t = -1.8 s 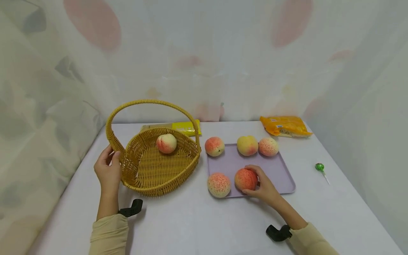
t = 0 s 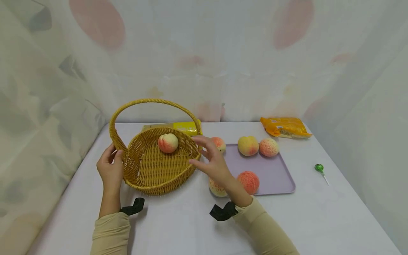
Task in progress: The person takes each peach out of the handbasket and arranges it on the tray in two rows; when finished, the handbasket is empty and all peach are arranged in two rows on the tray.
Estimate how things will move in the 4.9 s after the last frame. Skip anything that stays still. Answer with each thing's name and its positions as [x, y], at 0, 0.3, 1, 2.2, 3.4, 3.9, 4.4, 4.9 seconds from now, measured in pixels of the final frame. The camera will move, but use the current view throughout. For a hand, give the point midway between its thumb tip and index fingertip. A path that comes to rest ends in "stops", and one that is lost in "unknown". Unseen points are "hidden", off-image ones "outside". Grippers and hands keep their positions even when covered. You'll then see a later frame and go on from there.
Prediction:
pale cream peach with red blush: [168, 143] [168, 143] [167, 144] [161, 144] [269, 171] [282, 182] [277, 182] [274, 183]
right hand: [186, 150] [161, 140] [161, 132] [154, 140] [265, 169] [278, 180] [272, 181] [269, 180]

